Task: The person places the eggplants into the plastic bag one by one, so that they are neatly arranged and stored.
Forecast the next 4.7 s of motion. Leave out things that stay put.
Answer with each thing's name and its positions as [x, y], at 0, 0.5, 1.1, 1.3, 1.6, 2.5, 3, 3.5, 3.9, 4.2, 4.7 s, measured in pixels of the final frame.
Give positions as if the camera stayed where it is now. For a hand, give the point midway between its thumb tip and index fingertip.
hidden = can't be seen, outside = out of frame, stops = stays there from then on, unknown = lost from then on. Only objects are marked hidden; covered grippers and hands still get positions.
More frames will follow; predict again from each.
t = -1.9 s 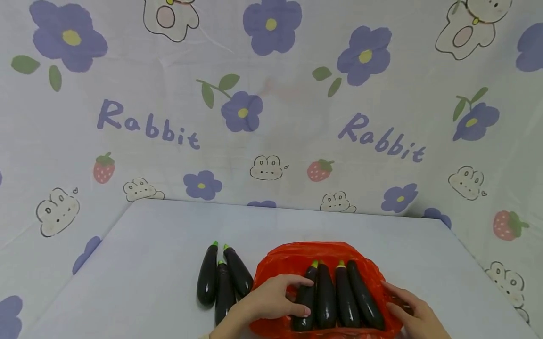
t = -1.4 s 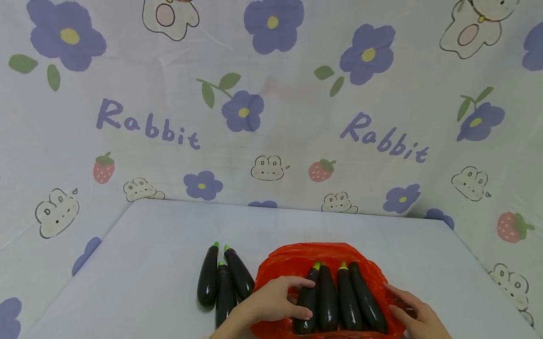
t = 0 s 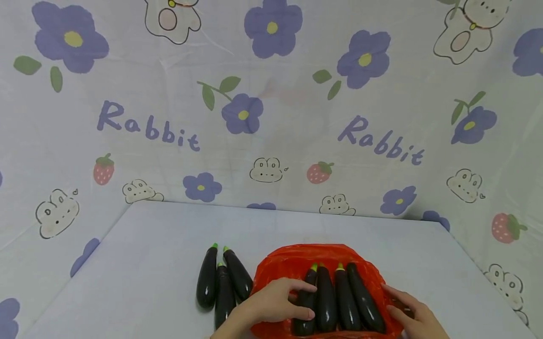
left hand: [314, 291] [317, 275] [230, 253] [218, 255] [216, 259] [218, 263] [217, 265] stops

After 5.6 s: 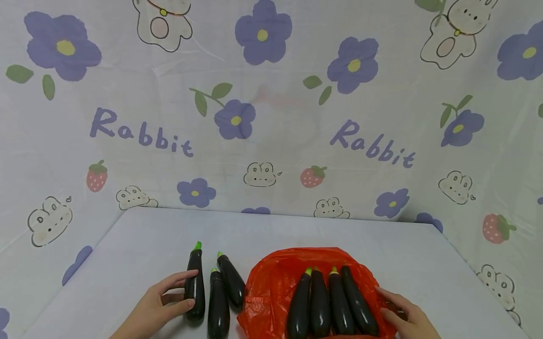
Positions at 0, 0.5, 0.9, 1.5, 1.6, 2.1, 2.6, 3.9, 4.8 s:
dark purple eggplant: [194, 284] [195, 285] [194, 286] [195, 287] [196, 286] [195, 287] [196, 287] [204, 285] [229, 288]
left hand: [208, 274] [208, 273] [208, 272] [209, 274] [209, 274] [209, 274] [209, 274] [214, 275] [236, 275]

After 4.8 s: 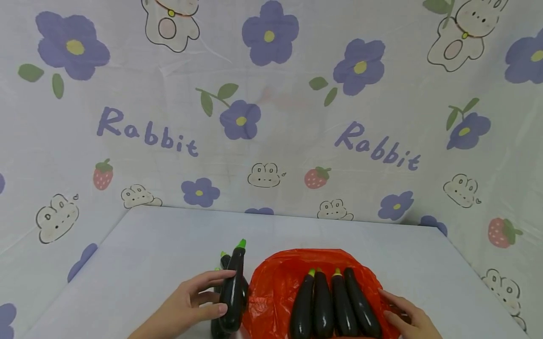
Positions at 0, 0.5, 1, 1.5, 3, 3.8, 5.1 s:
dark purple eggplant: [233, 287] [265, 290] [280, 293] [286, 294] [284, 299] stops
left hand: [240, 275] [268, 277] [283, 281] [290, 282] [290, 285] [289, 289] [289, 291]

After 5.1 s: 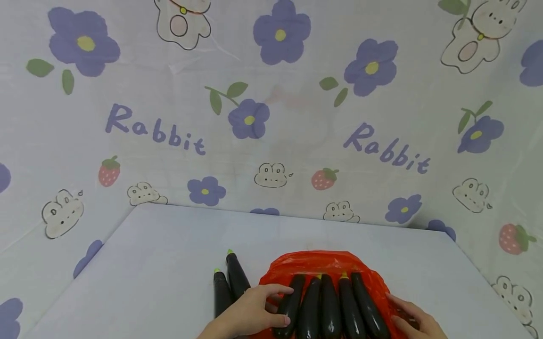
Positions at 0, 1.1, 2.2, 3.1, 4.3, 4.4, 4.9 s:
dark purple eggplant: [222, 298] [222, 298] [225, 311] [225, 313] [224, 309] stops
left hand: [295, 293] [251, 273] [236, 282] [236, 290] [232, 289] stops

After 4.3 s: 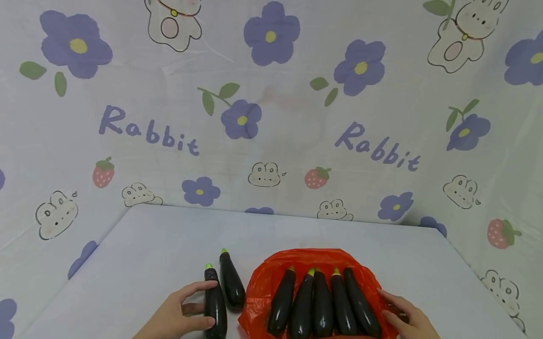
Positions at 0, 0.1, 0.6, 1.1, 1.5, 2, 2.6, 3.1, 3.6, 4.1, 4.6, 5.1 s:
dark purple eggplant: [214, 304] [214, 303] [213, 303] [213, 302] [213, 302] [215, 302] [213, 300] [213, 299] [214, 298] [222, 295] [247, 295] [286, 291]
left hand: [226, 287] [225, 287] [225, 287] [225, 287] [226, 288] [225, 293] [224, 285] [224, 284] [224, 283] [230, 278] [254, 279] [291, 279]

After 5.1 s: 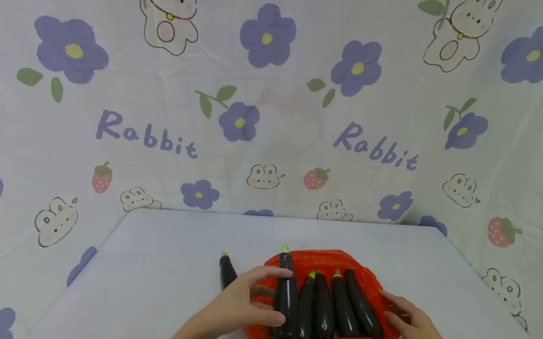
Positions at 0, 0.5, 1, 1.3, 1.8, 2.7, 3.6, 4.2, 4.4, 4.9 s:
dark purple eggplant: [286, 294] [327, 305] [345, 306] [347, 303] [349, 300] [355, 301] stops
left hand: [291, 281] [327, 294] [345, 289] [348, 283] [352, 277] [343, 271] [240, 252] [234, 256] [234, 258] [242, 264]

